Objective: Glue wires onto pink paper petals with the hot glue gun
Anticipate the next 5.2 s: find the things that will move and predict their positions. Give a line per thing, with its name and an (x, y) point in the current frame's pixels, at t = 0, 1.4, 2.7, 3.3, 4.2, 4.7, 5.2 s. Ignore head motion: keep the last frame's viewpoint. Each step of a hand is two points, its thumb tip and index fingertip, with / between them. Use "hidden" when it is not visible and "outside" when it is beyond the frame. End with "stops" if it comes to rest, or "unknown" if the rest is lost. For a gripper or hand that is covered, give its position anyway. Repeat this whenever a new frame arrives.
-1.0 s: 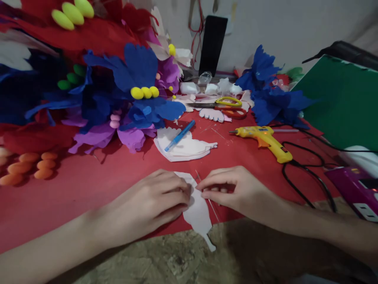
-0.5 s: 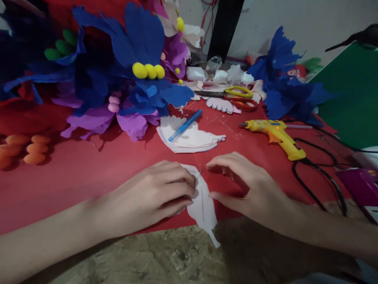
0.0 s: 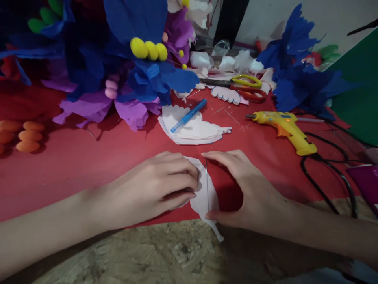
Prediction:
thin metal wire: (207, 185) (216, 186) (220, 184) (217, 185) (215, 185) (205, 191) (209, 192)
pale pink paper petal: (200, 189) (202, 190) (204, 191) (196, 185) (200, 191) (190, 184) (190, 184)
left hand: (193, 193)/(199, 196) (197, 191)/(203, 195) (200, 190)/(215, 191) (185, 175)/(191, 182) (208, 174)/(210, 185) (169, 128)/(160, 137) (135, 127)/(125, 147)
right hand: (201, 213)/(202, 160) (216, 215)/(209, 159) (213, 209)/(215, 156) (212, 209)/(211, 158) (209, 213)/(212, 155) (201, 217)/(197, 163) (212, 215)/(208, 184)

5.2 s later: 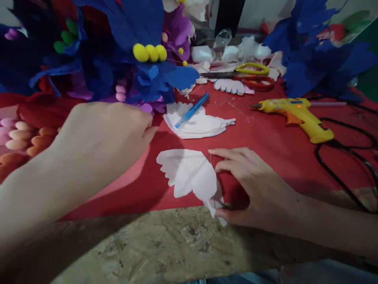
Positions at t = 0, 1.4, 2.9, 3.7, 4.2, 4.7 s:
thin metal wire: (213, 181) (208, 179) (212, 170) (211, 169) stops
pale pink paper petal: (195, 175) (198, 175) (200, 168) (201, 178) (200, 175) (199, 172)
left hand: (141, 125)/(135, 142) (186, 173)/(184, 179) (181, 163)/(193, 175) (192, 164)/(206, 174) (191, 166)/(203, 170) (209, 189)/(213, 140)
right hand: (217, 203)/(213, 174) (208, 206)/(201, 155) (234, 193)/(219, 192) (236, 192)/(215, 189) (236, 189)/(215, 189) (235, 191)/(212, 188)

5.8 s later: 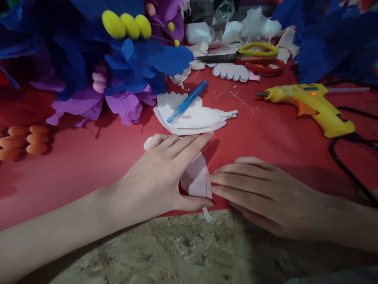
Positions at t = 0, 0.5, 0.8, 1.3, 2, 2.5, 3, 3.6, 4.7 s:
left hand: (207, 199)/(211, 136) (207, 198)/(210, 136) (208, 201)/(211, 134) (209, 203)/(211, 135) (208, 194)/(218, 132) (206, 188)/(221, 131) (210, 193)/(219, 130) (214, 200)/(215, 138) (214, 195)/(211, 139)

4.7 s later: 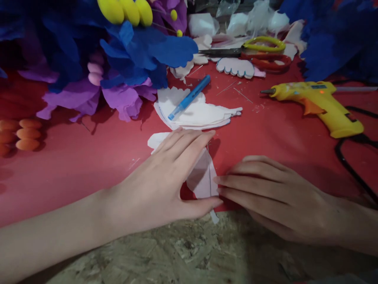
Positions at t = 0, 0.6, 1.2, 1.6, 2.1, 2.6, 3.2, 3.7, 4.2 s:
yellow hot glue gun: (316, 99) (316, 99) (316, 99) (316, 99) (316, 99) (316, 99) (316, 99) (312, 99) (355, 79)
left hand: (217, 196)/(214, 137) (213, 202)/(215, 138) (212, 199)/(216, 140) (209, 196)/(213, 142) (209, 199)/(212, 146) (215, 195)/(213, 147) (210, 197)/(212, 147) (211, 197)/(211, 148) (209, 199)/(209, 151)
right hand: (245, 204)/(221, 197) (245, 203)/(219, 196) (243, 205)/(218, 197) (245, 203)/(219, 197) (240, 204)/(212, 196) (230, 199)/(209, 192) (240, 201)/(214, 190) (325, 124)/(325, 111) (346, 115)/(351, 95)

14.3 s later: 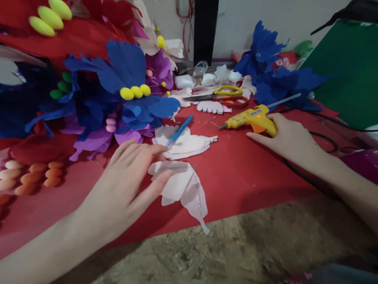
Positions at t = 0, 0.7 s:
pale pink paper petal: (184, 186) (195, 195)
yellow hot glue gun: (256, 120) (260, 127)
left hand: (168, 182)/(172, 161) (196, 267)/(200, 182)
right hand: (247, 135)/(260, 124) (248, 144)/(269, 135)

